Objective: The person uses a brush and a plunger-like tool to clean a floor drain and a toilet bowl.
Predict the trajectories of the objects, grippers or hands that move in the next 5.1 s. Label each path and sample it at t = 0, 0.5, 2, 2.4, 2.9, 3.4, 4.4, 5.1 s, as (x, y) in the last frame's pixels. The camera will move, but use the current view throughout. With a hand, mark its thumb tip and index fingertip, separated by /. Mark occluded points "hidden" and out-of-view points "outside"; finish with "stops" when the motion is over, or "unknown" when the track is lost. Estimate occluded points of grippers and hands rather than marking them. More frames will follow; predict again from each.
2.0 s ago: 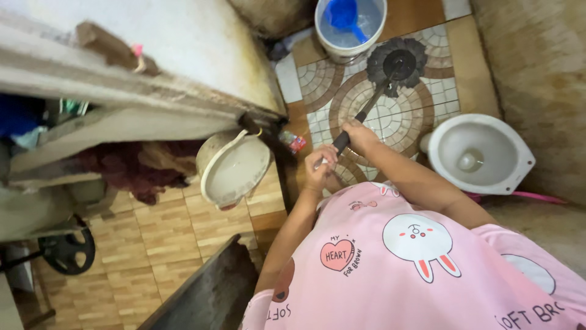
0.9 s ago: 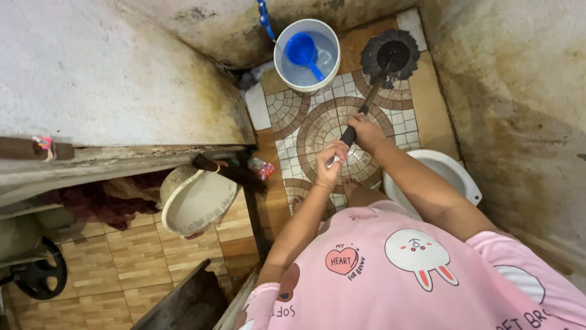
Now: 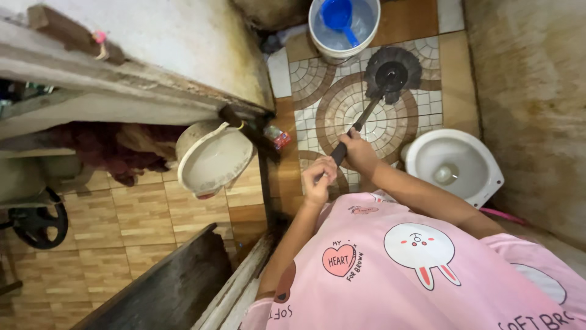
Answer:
mop with round dark gray head: (390, 79) (329, 114) (293, 120) (349, 99) (427, 95) (448, 98) (384, 108) (313, 123)
left hand: (330, 176)/(329, 178) (272, 209)/(274, 208) (252, 217)/(252, 215) (295, 194)/(295, 190) (351, 180)/(351, 177) (373, 173)/(374, 173) (307, 191)/(304, 194) (245, 217)/(246, 218)
right hand: (344, 151)/(339, 137) (295, 178)/(286, 164) (273, 182)/(271, 175) (313, 159)/(311, 151) (363, 154)/(366, 143) (380, 144)/(385, 139) (324, 163)/(321, 158) (273, 182)/(271, 177)

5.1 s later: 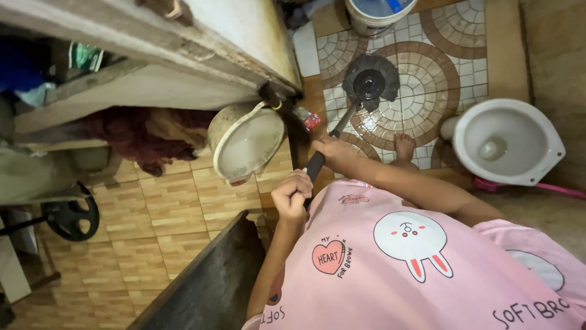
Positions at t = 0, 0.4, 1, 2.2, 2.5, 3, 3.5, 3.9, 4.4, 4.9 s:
mop with round dark gray head: (368, 86) (360, 89) (373, 79) outside outside (463, 4) (435, 35) (389, 82) (349, 116) (348, 117)
left hand: (304, 193)/(305, 194) (296, 196)/(298, 194) (308, 181)/(310, 179) (444, 95)/(444, 95) (511, 74)/(501, 70) (469, 82)/(466, 82) (413, 120)/(414, 122) (368, 158)/(369, 157) (336, 183)/(336, 186) (312, 184)/(314, 183)
right hand: (318, 158)/(317, 152) (314, 157)/(313, 153) (331, 148)/(329, 141) (426, 90)/(428, 62) (458, 69)/(458, 51) (444, 75)/(435, 66) (401, 112)/(397, 99) (360, 146)/(358, 138) (330, 166)/(328, 157) (314, 167)/(315, 154)

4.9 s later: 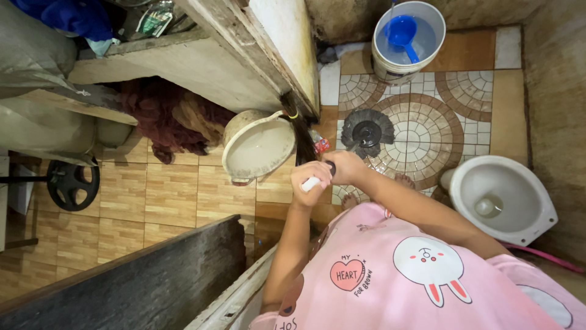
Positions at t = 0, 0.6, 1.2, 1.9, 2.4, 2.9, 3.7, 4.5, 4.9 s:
mop with round dark gray head: (366, 135) (395, 126) (432, 100) (459, 75) (449, 80) (402, 114) (370, 128) (421, 120) (481, 116)
left hand: (324, 182)/(325, 182) (355, 169)/(354, 170) (383, 157)/(382, 159) (429, 136)/(434, 132) (407, 154)/(407, 151) (354, 182)/(353, 180) (320, 199)/(320, 196) (372, 183)/(374, 179) (424, 170)/(425, 167)
right hand: (323, 177)/(326, 166) (348, 168)/(352, 159) (376, 158)/(377, 149) (414, 127)/(414, 121) (398, 138)/(400, 133) (352, 165)/(353, 159) (324, 181)/(327, 174) (366, 167)/(374, 159) (413, 157)/(419, 148)

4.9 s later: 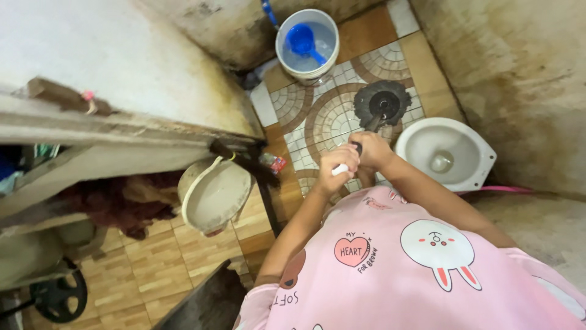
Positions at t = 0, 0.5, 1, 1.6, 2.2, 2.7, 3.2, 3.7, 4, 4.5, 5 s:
mop with round dark gray head: (383, 106) (424, 93) (414, 96) (338, 128) (289, 151) (282, 156) (286, 150) (322, 126) (338, 110) (353, 85) (351, 85)
left hand: (351, 173)/(351, 170) (396, 156)/(395, 153) (371, 158)/(370, 158) (309, 200)/(310, 201) (269, 229)/(271, 231) (257, 233)/(257, 236) (259, 227)/(261, 225) (292, 205)/(293, 201) (311, 184)/(311, 183) (339, 170)/(339, 170) (336, 177)/(338, 179)
right hand: (349, 158)/(351, 148) (387, 138)/(391, 129) (368, 143)/(372, 134) (314, 180)/(310, 167) (281, 205)/(275, 192) (274, 205)/(272, 198) (280, 201)/(279, 191) (308, 180)/(305, 170) (322, 165)/(318, 153) (339, 143)/(337, 136) (341, 148)/(336, 142)

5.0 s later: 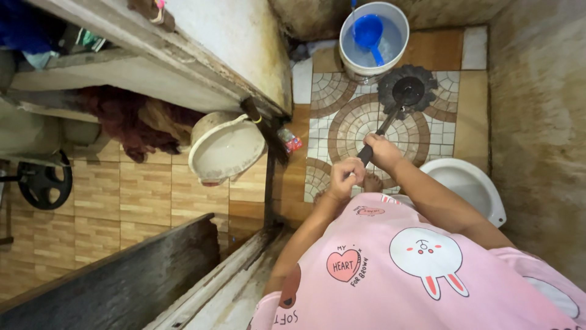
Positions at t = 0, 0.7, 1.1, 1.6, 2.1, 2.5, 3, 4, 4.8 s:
mop with round dark gray head: (407, 93) (363, 120) (328, 141) (321, 155) (330, 148) (364, 144) (403, 104) (444, 67) (399, 89)
left hand: (356, 178)/(358, 180) (302, 198)/(304, 198) (273, 197)/(277, 200) (259, 192)/(270, 197) (275, 171)/(283, 176) (289, 177)/(296, 181) (337, 154)/(341, 155) (403, 125)/(399, 142) (337, 159)/(341, 176)
right hand: (367, 151)/(365, 143) (324, 170)/(323, 163) (298, 178)/(296, 171) (295, 182)/(296, 171) (301, 169)/(302, 158) (324, 169)/(319, 160) (360, 146)/(358, 130) (399, 123)/(401, 108) (353, 148)/(353, 141)

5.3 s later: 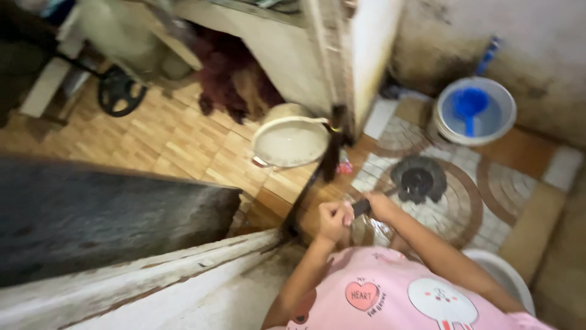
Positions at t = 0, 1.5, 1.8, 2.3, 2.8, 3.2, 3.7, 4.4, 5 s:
mop with round dark gray head: (416, 181) (399, 185) (430, 180) (492, 177) (535, 174) (545, 174) (499, 179) (416, 176) (388, 167)
left hand: (346, 204)/(347, 220) (316, 170)/(317, 180) (338, 174)/(340, 185) (406, 191)/(405, 201) (463, 206)/(454, 211) (487, 206)/(479, 214) (439, 207)/(434, 216) (365, 206)/(365, 215) (346, 217)/(343, 223)
right hand: (367, 210)/(361, 201) (351, 191)/(351, 180) (372, 193)/(370, 182) (414, 204)/(424, 186) (452, 205)/(464, 190) (466, 201)/(475, 191) (426, 206)/(433, 198) (363, 209)/(369, 196) (348, 212)/(346, 201)

